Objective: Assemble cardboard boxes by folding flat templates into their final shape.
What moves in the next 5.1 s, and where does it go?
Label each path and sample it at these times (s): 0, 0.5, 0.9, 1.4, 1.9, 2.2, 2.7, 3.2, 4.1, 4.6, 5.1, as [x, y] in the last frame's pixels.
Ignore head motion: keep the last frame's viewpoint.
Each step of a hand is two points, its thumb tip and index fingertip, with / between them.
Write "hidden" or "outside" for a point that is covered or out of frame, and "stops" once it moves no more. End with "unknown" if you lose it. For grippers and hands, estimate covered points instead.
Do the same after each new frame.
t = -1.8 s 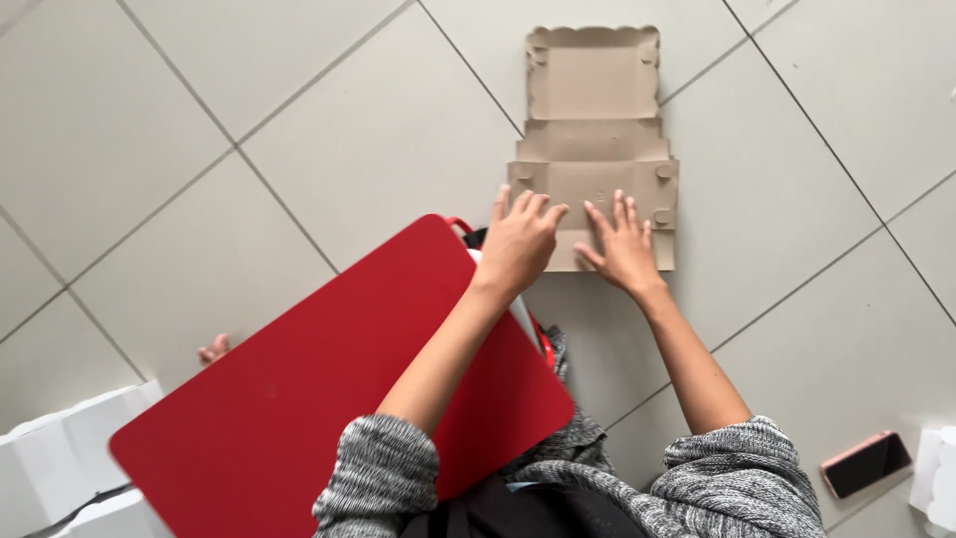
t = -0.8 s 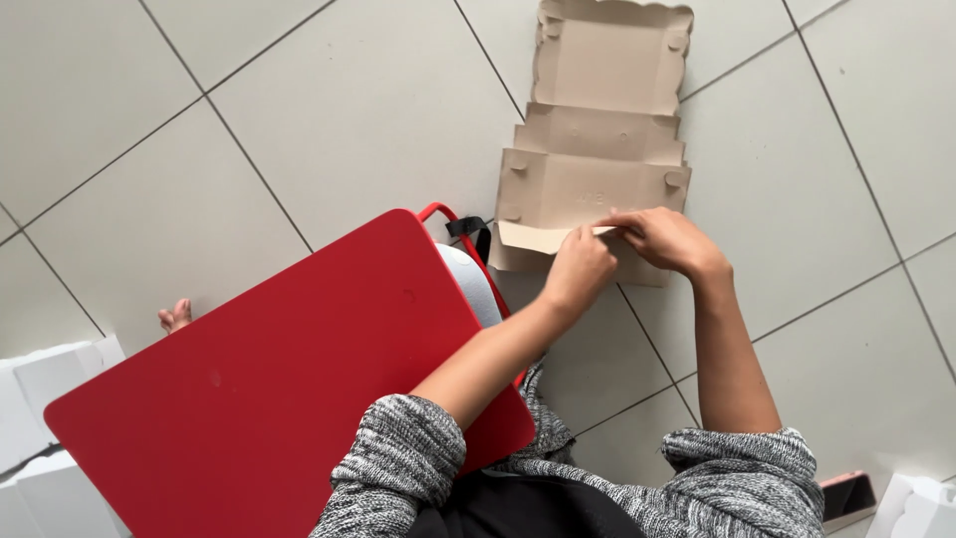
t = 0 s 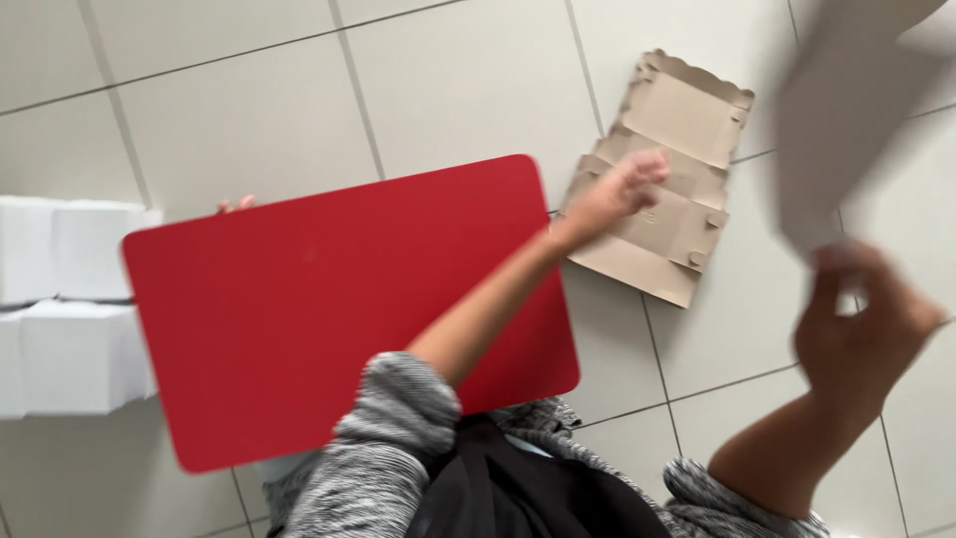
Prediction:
white and brown cardboard box template: [851, 112] [345, 278] [360, 269] [351, 317] [353, 286] [362, 281] [356, 279] [370, 286] [371, 289] [372, 281] [383, 290]
left hand: [659, 192]/[666, 156] [245, 307]/[219, 266] [387, 409]/[383, 353] [327, 451]/[347, 435] [317, 324]/[239, 284] [356, 282]/[321, 236] [305, 286]/[279, 238] [355, 277]/[338, 230] [338, 283]/[311, 238] [342, 284]/[308, 238] [351, 284]/[319, 237]
right hand: [845, 265]/[822, 259] [420, 377]/[416, 369] [429, 356]/[415, 319] [466, 423]/[449, 402] [450, 281]/[453, 231] [397, 297]/[383, 252] [347, 275]/[359, 163] [386, 263]/[385, 220] [438, 241]/[431, 204] [434, 228]/[420, 192] [512, 296]/[524, 265]

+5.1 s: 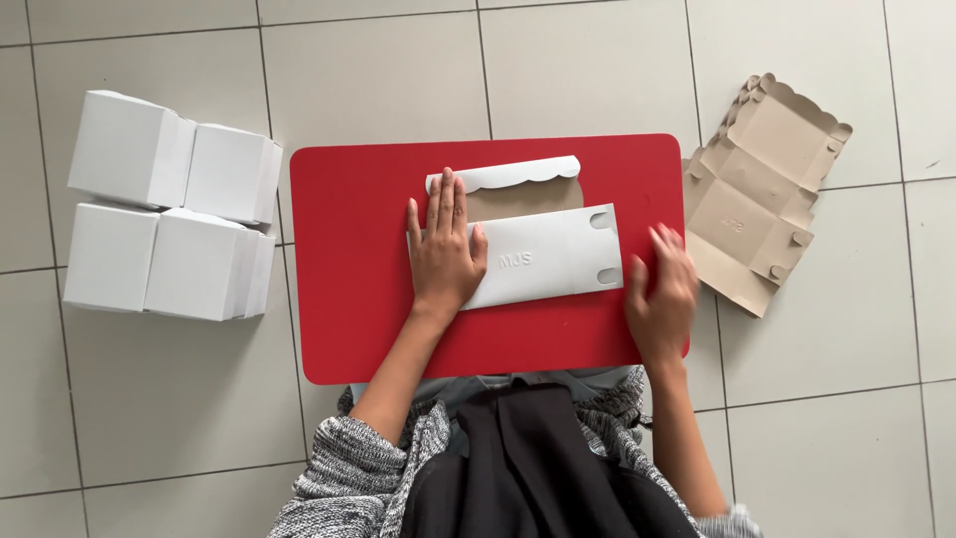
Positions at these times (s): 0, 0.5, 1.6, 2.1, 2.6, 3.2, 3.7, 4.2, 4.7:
white and brown cardboard box template: [520, 235] [515, 234] [502, 234] [460, 210] [430, 169] [440, 188] [425, 185] [420, 191] [412, 190]
red lap table: [491, 259] [488, 252] [474, 244] stops
left hand: [477, 230]/[459, 181] [477, 228]/[461, 180] [468, 222]/[477, 197] [523, 243]/[520, 204] [507, 279]/[502, 276] [509, 267]/[493, 242] [506, 272]/[488, 265] [506, 276]/[487, 261] [493, 268]/[486, 257]
right hand: [635, 259]/[651, 232] [696, 279]/[686, 269] [555, 184]/[556, 166] [531, 199]/[552, 192] [528, 240]/[545, 229] [519, 263]/[538, 271] [511, 255]/[529, 273] [500, 264]/[515, 269] [482, 272]/[518, 273]

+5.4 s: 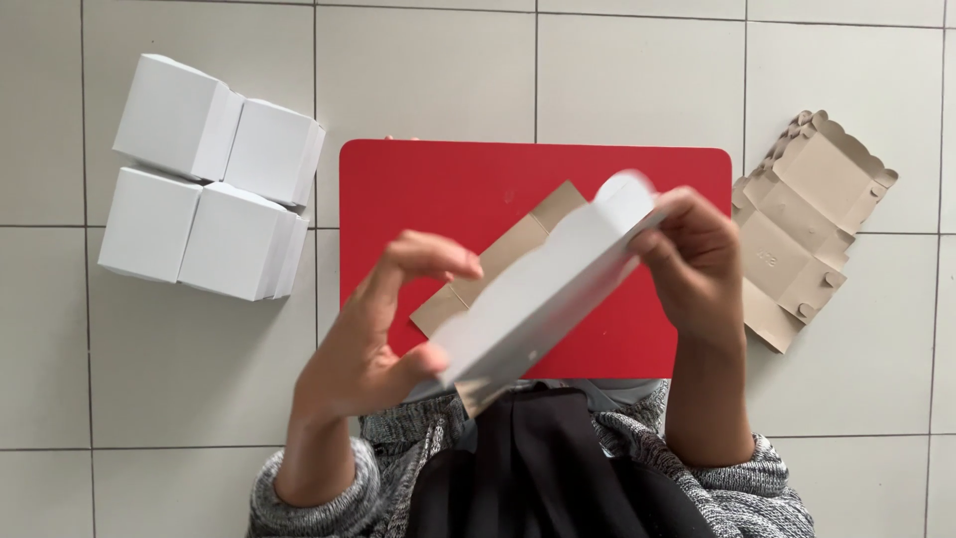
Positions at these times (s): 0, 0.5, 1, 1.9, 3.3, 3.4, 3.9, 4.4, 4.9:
white and brown cardboard box template: [530, 291] [512, 232] [517, 227] [509, 195] [460, 205] [452, 211] [449, 204] [461, 204] [469, 204]
left hand: [445, 358]/[470, 271] [552, 309]/[542, 290] [552, 338]/[560, 293] [481, 377]/[489, 279] [520, 324]/[538, 255] [517, 350]/[523, 263] [505, 278]/[501, 273] [513, 274]/[512, 270] [517, 276]/[519, 272]
right hand: [642, 233]/[640, 232] [575, 281]/[582, 282] [579, 273]/[577, 275] [494, 339]/[486, 283] [519, 300]/[516, 272] [515, 309]/[518, 283] [557, 278]/[591, 251] [546, 280]/[553, 283] [545, 277]/[548, 287]

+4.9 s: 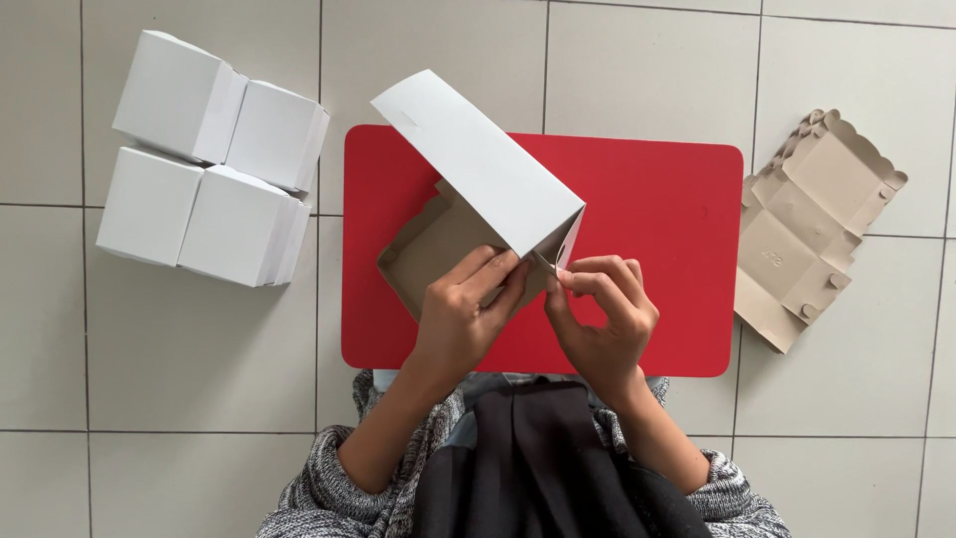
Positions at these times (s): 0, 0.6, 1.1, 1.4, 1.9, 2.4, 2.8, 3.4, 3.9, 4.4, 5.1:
white and brown cardboard box template: [478, 194] [483, 191] [479, 200] [488, 185] [464, 192] [478, 199] [435, 167] [558, 238] [558, 230] [560, 230] [529, 237]
left hand: [524, 269]/[526, 264] [540, 287]/[547, 247] [536, 290]/[531, 241] [517, 259]/[520, 245] [523, 257]/[529, 250] [544, 276]/[545, 268] [519, 256]/[529, 229] [568, 363]/[601, 271] [591, 321]/[589, 308] [551, 224]/[582, 221] [543, 224]/[553, 226]
right hand: [552, 271]/[556, 281] [541, 251]/[562, 243] [561, 225]/[566, 227] [556, 244]/[561, 247] [549, 250]/[552, 252] [534, 265]/[549, 258] [620, 235]/[609, 207] [647, 284]/[658, 201] [672, 238]/[680, 193] [613, 239]/[634, 202] [551, 313]/[576, 214]

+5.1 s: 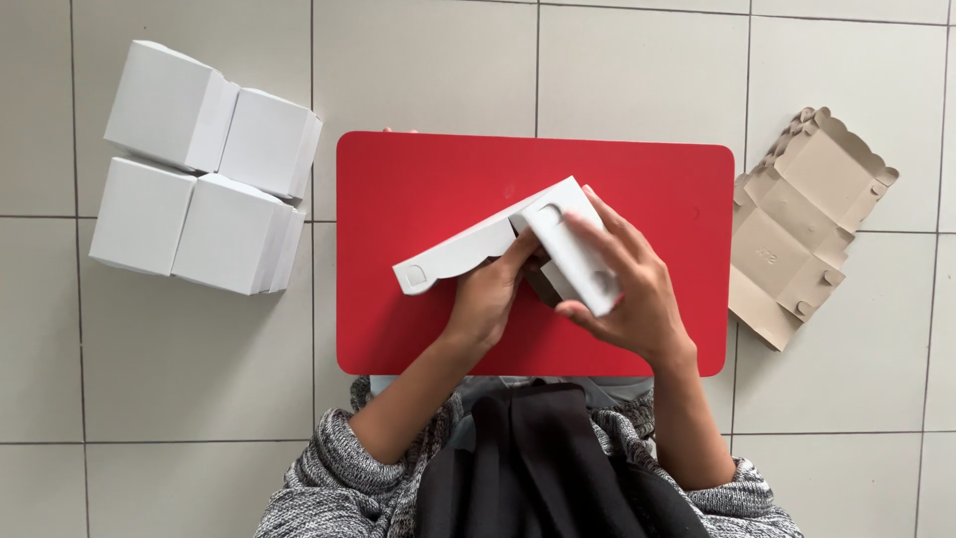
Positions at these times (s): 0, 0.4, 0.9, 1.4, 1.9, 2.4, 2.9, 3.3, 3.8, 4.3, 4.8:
white and brown cardboard box template: [523, 239] [521, 244] [512, 243] [508, 245] [505, 248] [505, 241] [510, 238] [517, 229] [522, 216] [516, 214] [510, 215]
left hand: [537, 226]/[547, 227] [532, 255]/[530, 238] [534, 241]/[527, 228] [542, 232]/[551, 230] [540, 236]/[553, 234] [531, 253]/[545, 237] [565, 272]/[569, 249] [552, 264]/[547, 256] [555, 254]/[548, 234] [548, 251]/[539, 227] [543, 248]/[542, 224]
right hand: [546, 314]/[569, 216] [543, 272]/[569, 219] [553, 243]/[551, 233] [561, 229]/[553, 228] [552, 242]/[544, 233] [539, 246]/[519, 230] [537, 245]/[541, 202] [556, 267]/[585, 240] [572, 244]/[587, 256] [561, 248]/[571, 254] [558, 252]/[565, 240]

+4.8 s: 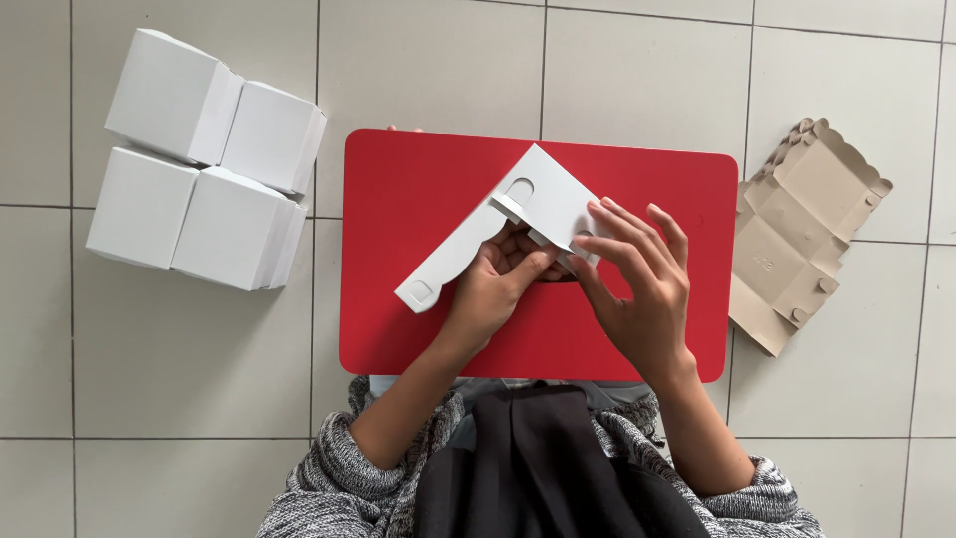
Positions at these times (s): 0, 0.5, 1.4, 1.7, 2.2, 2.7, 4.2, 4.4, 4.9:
white and brown cardboard box template: [520, 217] [521, 198] [561, 264] [550, 242] [555, 237] [534, 229] [644, 184] [680, 205] [718, 224]
left hand: [552, 250]/[551, 226] [532, 310]/[539, 260] [529, 270]/[518, 196] [523, 254]/[515, 180] [554, 267]/[517, 175] [549, 266]/[504, 190] [646, 257]/[637, 192] [675, 266]/[675, 206] [751, 104]/[754, 68]
right hand: [567, 254]/[575, 243] [563, 259]/[601, 201] [593, 266]/[623, 204] [561, 323]/[557, 280] [562, 334]/[575, 261] [601, 238]/[627, 198] [696, 190]/[696, 164] [733, 213]/[735, 191] [758, 242]/[760, 236]

